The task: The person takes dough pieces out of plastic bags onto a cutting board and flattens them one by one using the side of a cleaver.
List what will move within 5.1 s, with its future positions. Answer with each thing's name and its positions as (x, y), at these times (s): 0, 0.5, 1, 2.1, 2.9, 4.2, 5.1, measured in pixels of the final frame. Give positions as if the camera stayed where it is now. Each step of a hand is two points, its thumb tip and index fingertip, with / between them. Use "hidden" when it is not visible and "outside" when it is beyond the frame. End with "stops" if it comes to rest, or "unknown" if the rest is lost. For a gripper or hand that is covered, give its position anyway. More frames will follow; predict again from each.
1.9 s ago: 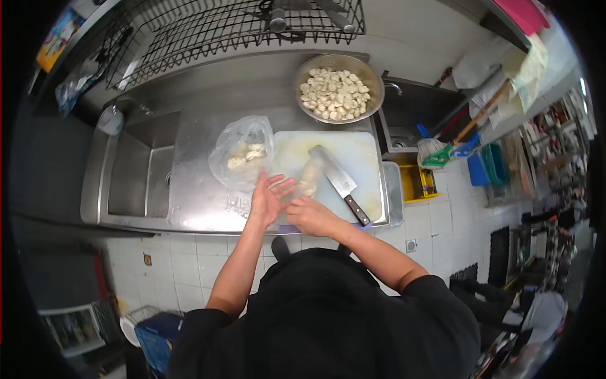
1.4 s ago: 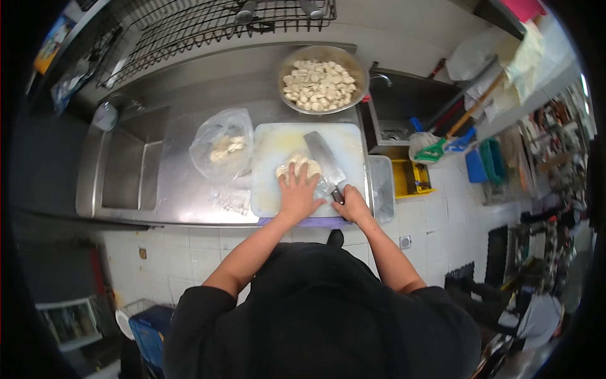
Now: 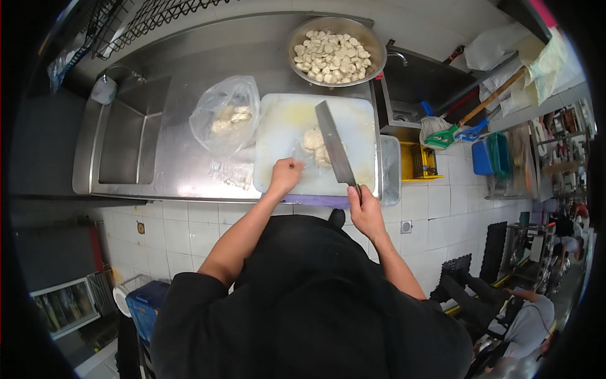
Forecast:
cleaver with dark handle: (337, 152) (299, 158) (361, 165) hidden (390, 161) stops
small clear plastic bag: (313, 149) (318, 151) (304, 147) (310, 141) (315, 116) (393, 153) hidden
large translucent plastic bag: (226, 116) (226, 116) (226, 116) (226, 116) (226, 116) (226, 116) (204, 90)
small clear plastic bag: (232, 118) (232, 118) (232, 118) (232, 118) (232, 118) (232, 121) (204, 91)
left hand: (301, 160)/(298, 165) (291, 156)/(294, 162) (274, 139)/(270, 135) (311, 104)/(304, 110) (303, 106)/(306, 103) (243, 121)/(233, 120) (188, 85)/(189, 87)
right hand: (350, 188)/(354, 196) (322, 188)/(334, 191) (372, 204)/(382, 202) (319, 121)/(323, 121) (320, 113)/(320, 113) (403, 147)/(403, 154) (281, 146)/(278, 129)

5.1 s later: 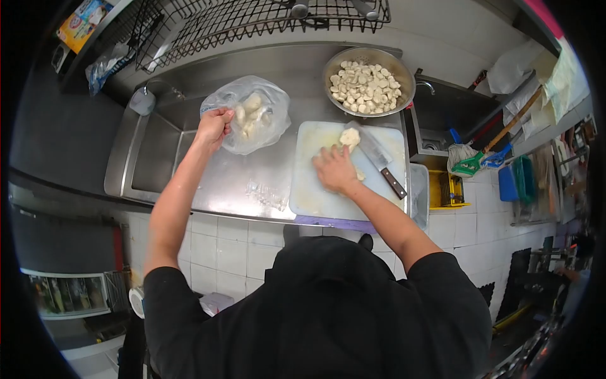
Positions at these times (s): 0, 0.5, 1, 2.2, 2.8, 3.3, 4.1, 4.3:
cleaver with dark handle: (376, 156) (376, 156) (384, 157) (359, 198) (368, 189) (387, 177) (341, 225) (357, 228)
large translucent plastic bag: (248, 114) (254, 137) (295, 109) stops
small clear plastic bag: (249, 116) (248, 132) (286, 164) (323, 160) (318, 155) (338, 169) (318, 170) (311, 166)
left hand: (233, 108)/(234, 110) (227, 111)/(230, 112) (269, 129)/(270, 130) (307, 144)/(296, 138) (306, 158)/(304, 153) (307, 162)/(305, 161) (290, 168)/(288, 172) (287, 161)/(285, 165)
right hand: (318, 171)/(315, 156) (278, 166)/(280, 144) (368, 147)/(379, 135) (373, 233)/(377, 242) (381, 219)/(387, 228) (390, 216)/(390, 226) (356, 258)/(366, 255) (371, 263)/(381, 260)

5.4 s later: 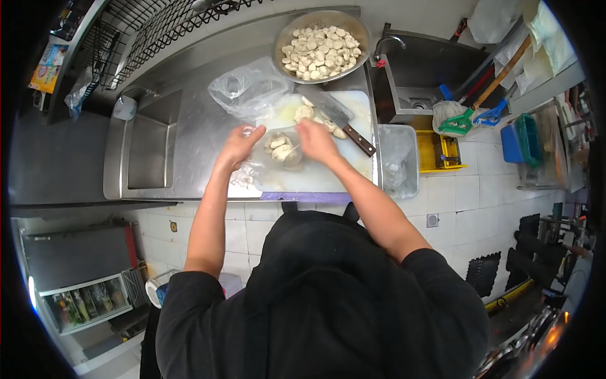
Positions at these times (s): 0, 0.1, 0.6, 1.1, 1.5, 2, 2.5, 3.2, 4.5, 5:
cleaver with dark handle: (337, 117) (337, 117) (337, 117) (337, 117) (337, 117) (337, 117) (337, 117) (334, 111) (368, 197) (359, 199)
small clear plastic bag: (280, 149) (283, 151) (300, 155) (294, 137) (288, 134) (296, 123) (413, 112) (400, 147) stops
left hand: (267, 126)/(258, 132) (263, 131)/(257, 135) (273, 127)/(277, 137) (263, 120)/(264, 127) (255, 138)/(261, 142) (227, 166)/(222, 163) (322, 138)/(322, 130) (298, 113)/(284, 100) (347, 170)/(349, 163) (348, 168)/(348, 161)
right hand: (290, 140)/(293, 137) (298, 130)/(301, 132) (288, 162)/(295, 159) (292, 146)/(302, 145) (281, 146)/(288, 137) (300, 130)/(306, 128) (404, 129)/(415, 121) (350, 137)/(356, 132) (373, 213)/(367, 220) (364, 213)/(357, 218)

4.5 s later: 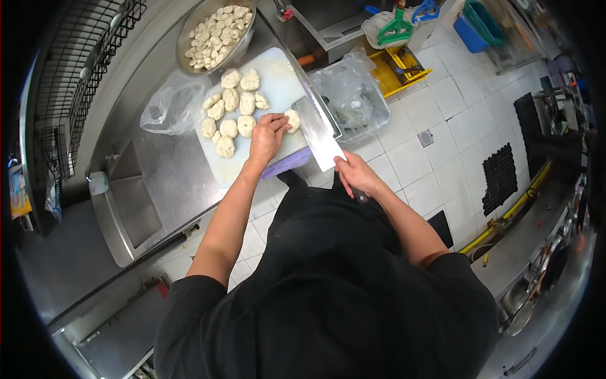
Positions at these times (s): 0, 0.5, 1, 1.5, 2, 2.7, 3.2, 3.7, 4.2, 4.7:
cleaver with dark handle: (322, 142) (314, 149) (304, 140) (322, 143) (310, 109) (324, 117) (320, 138) (299, 150) (333, 144) (286, 98)
pale dough piece: (292, 120) (290, 118) (293, 122) (292, 119) (266, 66) stops
pale dough piece: (250, 81) (250, 81) (250, 81) (250, 81) (247, 80) (295, 120) (293, 121) (290, 123) (292, 119) (251, 72)
left hand: (288, 126)/(287, 119) (288, 125)/(285, 118) (293, 128)/(283, 118) (296, 127)/(289, 112) (265, 83)/(253, 59) (291, 132)/(291, 117) (290, 128)/(290, 116) (287, 134)/(285, 122) (294, 131)/(284, 115) (254, 77)/(243, 68)
right hand: (334, 156)/(333, 166) (323, 160)/(322, 168) (318, 157)/(320, 163) (337, 159)/(335, 166) (326, 122)/(328, 129) (331, 130)/(331, 141) (331, 152)/(330, 161) (310, 163)/(314, 171) (340, 163)/(339, 169) (296, 112)/(301, 120)

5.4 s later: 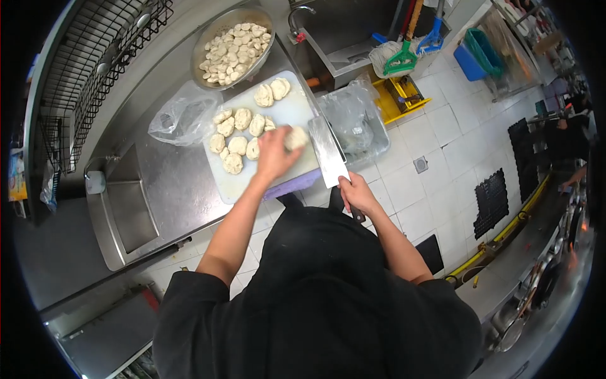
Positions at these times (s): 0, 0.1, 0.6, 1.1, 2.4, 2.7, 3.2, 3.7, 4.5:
cleaver with dark handle: (330, 158) (330, 154) (329, 167) (309, 162) (283, 125) (321, 155) (329, 157) (329, 154) (301, 154)
pale dough piece: (295, 138) (301, 146) (302, 147) (298, 144) (245, 94) stops
pale dough piece: (242, 118) (242, 118) (242, 118) (242, 118) hidden (243, 117) (289, 143) (303, 151) (297, 146)
left hand: (295, 145)/(284, 125) (304, 157)/(296, 138) (297, 150)/(298, 144) (295, 149)/(294, 144) (253, 101)/(244, 90) (246, 130)/(242, 109) (289, 152)/(287, 128) (302, 156)/(300, 146) (297, 153)/(294, 147)
right hand: (340, 178)/(340, 186) (339, 172)/(339, 181) (338, 185)/(337, 190) (320, 181)/(323, 183) (295, 141)/(300, 146) (331, 174)/(335, 177) (337, 178)/(338, 183) (337, 175)/(338, 182) (309, 171)/(313, 174)

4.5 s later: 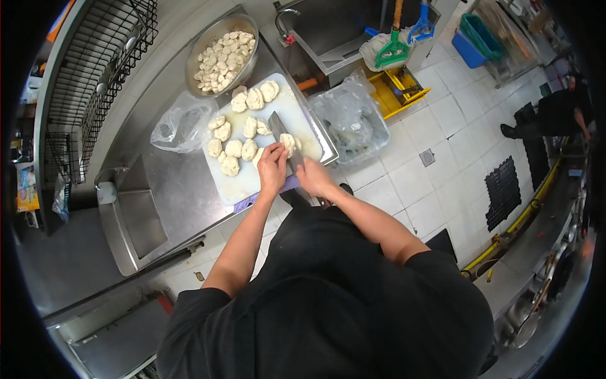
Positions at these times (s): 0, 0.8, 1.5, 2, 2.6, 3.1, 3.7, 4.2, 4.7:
cleaver with dark handle: (292, 152) (300, 156) (312, 154) (315, 142) (301, 150) (290, 160) (336, 171) (277, 142) (314, 153)
pale dough piece: (288, 145) (280, 134) (240, 102) stops
pale dough piece: (250, 127) (250, 127) (250, 126) (293, 147) (290, 147) (289, 146) (293, 148) (242, 114) (237, 118)
left hand: (287, 152)/(285, 146) (284, 145)/(275, 132) (256, 133)/(246, 121) (290, 153)/(289, 146) (287, 151)/(287, 146) (284, 154)/(283, 150) (293, 155)/(287, 147) (251, 125)/(244, 117) (263, 136)/(263, 130)
right hand: (300, 168)/(305, 171) (311, 173)/(313, 175) (322, 174)/(324, 177) (323, 160)/(326, 166) (311, 169)/(312, 173) (300, 176)/(305, 180) (345, 193)/(345, 197) (288, 155)/(293, 158) (324, 174)/(328, 178)

